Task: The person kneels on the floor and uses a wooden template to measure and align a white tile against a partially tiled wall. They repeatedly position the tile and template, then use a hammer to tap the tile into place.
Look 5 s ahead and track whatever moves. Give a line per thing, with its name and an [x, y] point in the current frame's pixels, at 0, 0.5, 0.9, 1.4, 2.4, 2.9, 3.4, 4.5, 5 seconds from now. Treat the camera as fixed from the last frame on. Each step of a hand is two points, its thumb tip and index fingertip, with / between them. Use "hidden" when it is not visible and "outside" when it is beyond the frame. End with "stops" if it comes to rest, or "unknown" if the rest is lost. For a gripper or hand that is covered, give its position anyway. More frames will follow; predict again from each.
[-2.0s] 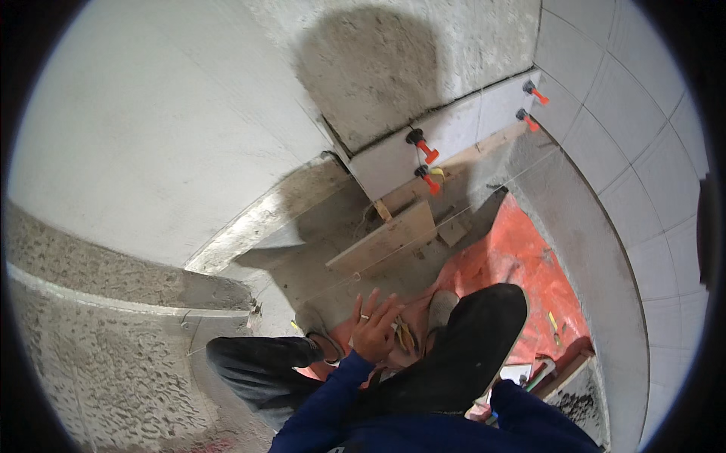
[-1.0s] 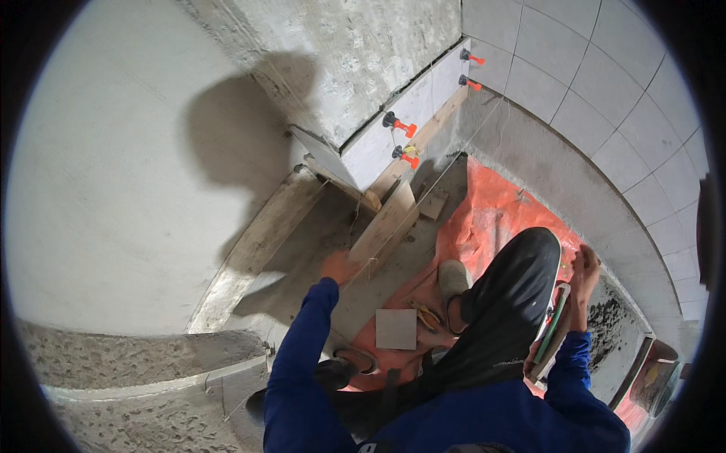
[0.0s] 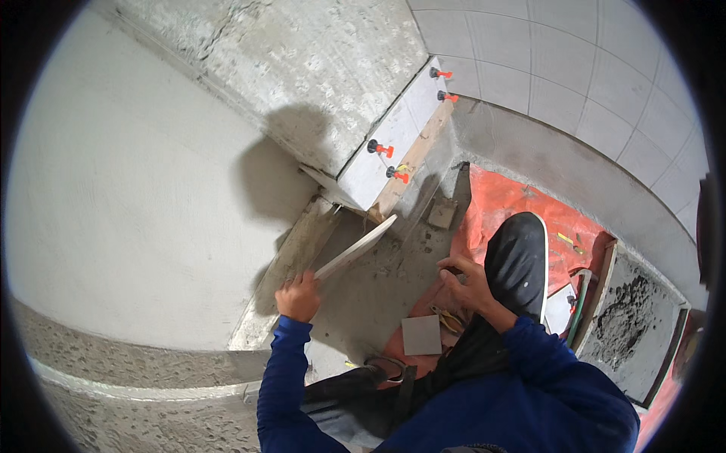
square plywood board: [354, 249] [286, 278] [336, 249] [443, 231] [424, 230] stops
white square tile: [421, 335] [421, 335] [421, 335] [421, 335] [421, 335] [424, 339] [424, 339] [324, 356] [285, 219]
left hand: [315, 283]/[310, 279] [238, 321]/[228, 318] [248, 309]/[248, 302] [350, 273]/[345, 260] [430, 340]/[408, 332] [431, 347]/[406, 343] [428, 346]/[403, 344] [307, 364]/[308, 360] [269, 233]/[269, 228]
right hand: [445, 274]/[443, 265] [423, 293]/[420, 277] [422, 292]/[406, 265] [500, 265]/[493, 264] [472, 253]/[458, 244] stops

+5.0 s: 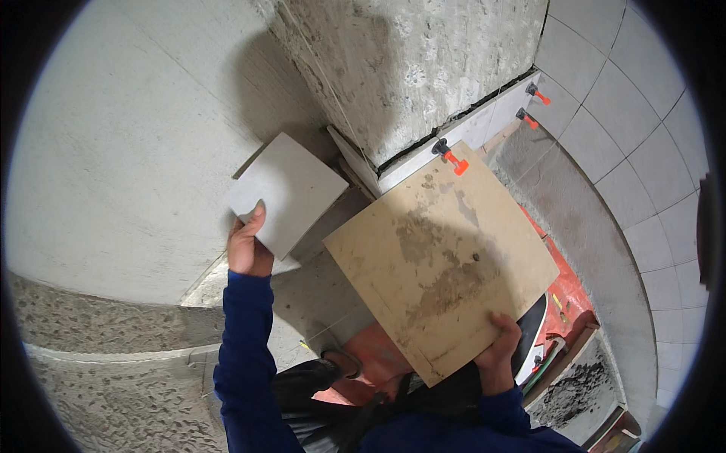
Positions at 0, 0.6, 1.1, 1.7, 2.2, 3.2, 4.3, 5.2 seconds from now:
square plywood board: [445, 258] [446, 263] [446, 264] [449, 265] [454, 269] [461, 269] stops
white square tile: [286, 195] [324, 195] stops
left hand: [260, 207]/[261, 195] [296, 203]/[298, 197] [299, 200]/[301, 191] [302, 204]/[305, 194] [306, 205]/[312, 196] [306, 206]/[312, 197] [309, 209]/[316, 202] [311, 211]/[318, 202]
right hand: [497, 317]/[482, 291] [503, 320]/[486, 293] [505, 321]/[485, 297] [507, 323]/[489, 300] [511, 323]/[493, 305] [514, 325]/[509, 323] [517, 329]/[514, 327] [517, 328]/[514, 328]

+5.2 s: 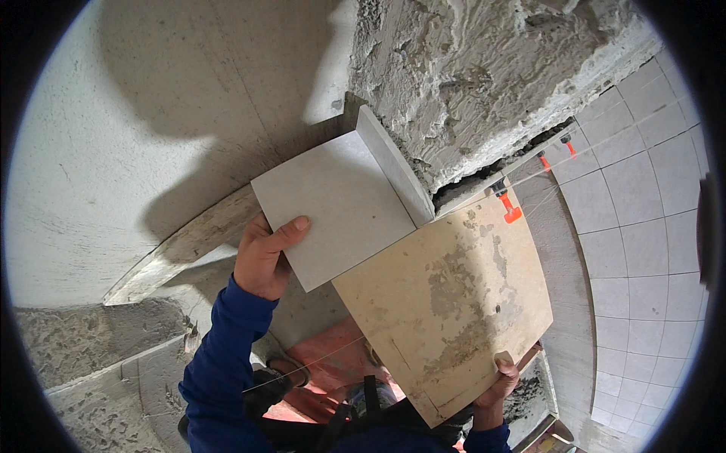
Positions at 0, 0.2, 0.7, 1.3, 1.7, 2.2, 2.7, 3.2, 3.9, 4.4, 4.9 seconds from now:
square plywood board: [450, 300] [450, 300] [451, 301] [470, 317] [550, 343] [558, 363] [517, 370] [518, 358] [540, 298] [545, 295] [550, 295]
white square tile: [334, 210] [334, 208] [332, 205] [201, 266] [268, 372] [303, 354] [321, 336] [324, 336] [306, 344] [301, 342] [321, 354]
left hand: [304, 223]/[308, 206] [303, 222]/[306, 205] [297, 215]/[301, 195] [168, 282]/[167, 253] [244, 377]/[242, 360] [300, 353]/[289, 338] [320, 335]/[309, 319] [319, 331]/[312, 320] [299, 341]/[295, 332] [293, 340]/[286, 331] [308, 361]/[299, 350]
right hand: [500, 362]/[496, 361] [500, 362]/[495, 360] [500, 360]/[491, 352] [493, 369]/[486, 361] [534, 399]/[533, 389] [542, 399]/[547, 384] [515, 381]/[517, 373] [522, 364]/[525, 357] [549, 298]/[547, 286] [554, 290]/[555, 279] [551, 295]/[564, 279]

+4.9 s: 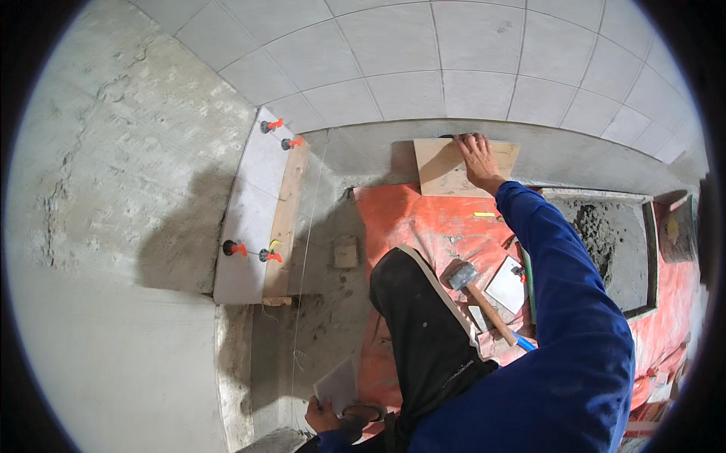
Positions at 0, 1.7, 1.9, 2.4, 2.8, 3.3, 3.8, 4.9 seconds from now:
white square tile: [337, 388] [227, 342] [232, 332] [223, 320] [225, 313] [235, 311] [218, 299] [455, 239]
left hand: [329, 399]/[320, 397] [343, 237]/[336, 232] [352, 237]/[344, 228] [359, 238]/[347, 228] [357, 233]/[339, 219] [359, 232]/[340, 215] [358, 236]/[339, 218] [369, 255]/[347, 226]
right hand: [472, 160]/[460, 138] [419, 202]/[408, 189] [420, 211]/[400, 202] [421, 220]/[408, 208] [421, 223]/[410, 212] [429, 217]/[412, 209] [424, 230]/[413, 225] [476, 237]/[474, 239]

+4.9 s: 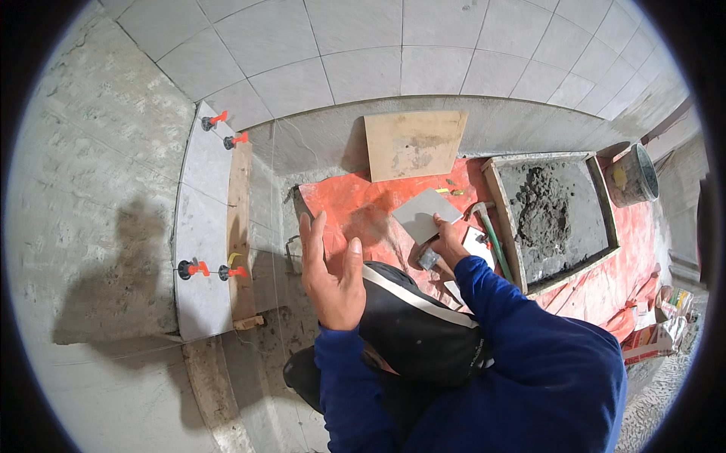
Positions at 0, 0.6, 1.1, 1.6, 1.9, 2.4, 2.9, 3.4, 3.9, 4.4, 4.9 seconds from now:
white square tile: [427, 215] [441, 219] [440, 206] stops
left hand: [355, 243]/[323, 215] [361, 260]/[335, 234] [370, 266]/[348, 237] [371, 262]/[350, 235] [371, 263]/[349, 236] [373, 264]/[347, 238] [372, 264]/[349, 240] [376, 267]/[355, 243] [374, 268]/[353, 245] [391, 248]/[368, 223] [411, 225]/[390, 199]
right hand: [435, 214]/[432, 216] [450, 221]/[449, 222] [448, 213]/[450, 214] [435, 216]/[446, 213] [388, 172]/[410, 152] [393, 169]/[414, 155] [426, 139]/[427, 141] [423, 147]/[440, 130] [416, 136]/[410, 140] [439, 137]/[430, 146] [444, 224]/[441, 229]

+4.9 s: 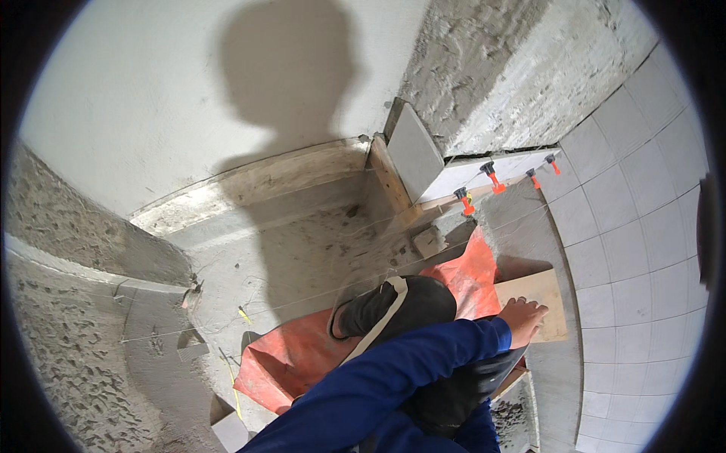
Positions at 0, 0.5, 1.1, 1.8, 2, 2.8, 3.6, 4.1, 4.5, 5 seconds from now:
left hand: [533, 329]/[543, 310] [544, 308]/[551, 285] [547, 295]/[555, 273] [382, 164]/[373, 135] [374, 158]/[369, 131] [371, 132]/[372, 116] [359, 131]/[356, 124] [441, 305]/[441, 280] [423, 333]/[423, 292] [397, 325]/[393, 292]
right hand: [481, 352]/[475, 352] [472, 356]/[466, 358] [462, 359]/[456, 362] [450, 360]/[444, 361] [449, 364]/[443, 365] [445, 362]/[440, 363] [444, 359]/[438, 361] [462, 357]/[457, 355] [497, 351]/[489, 344] [527, 318]/[520, 318]

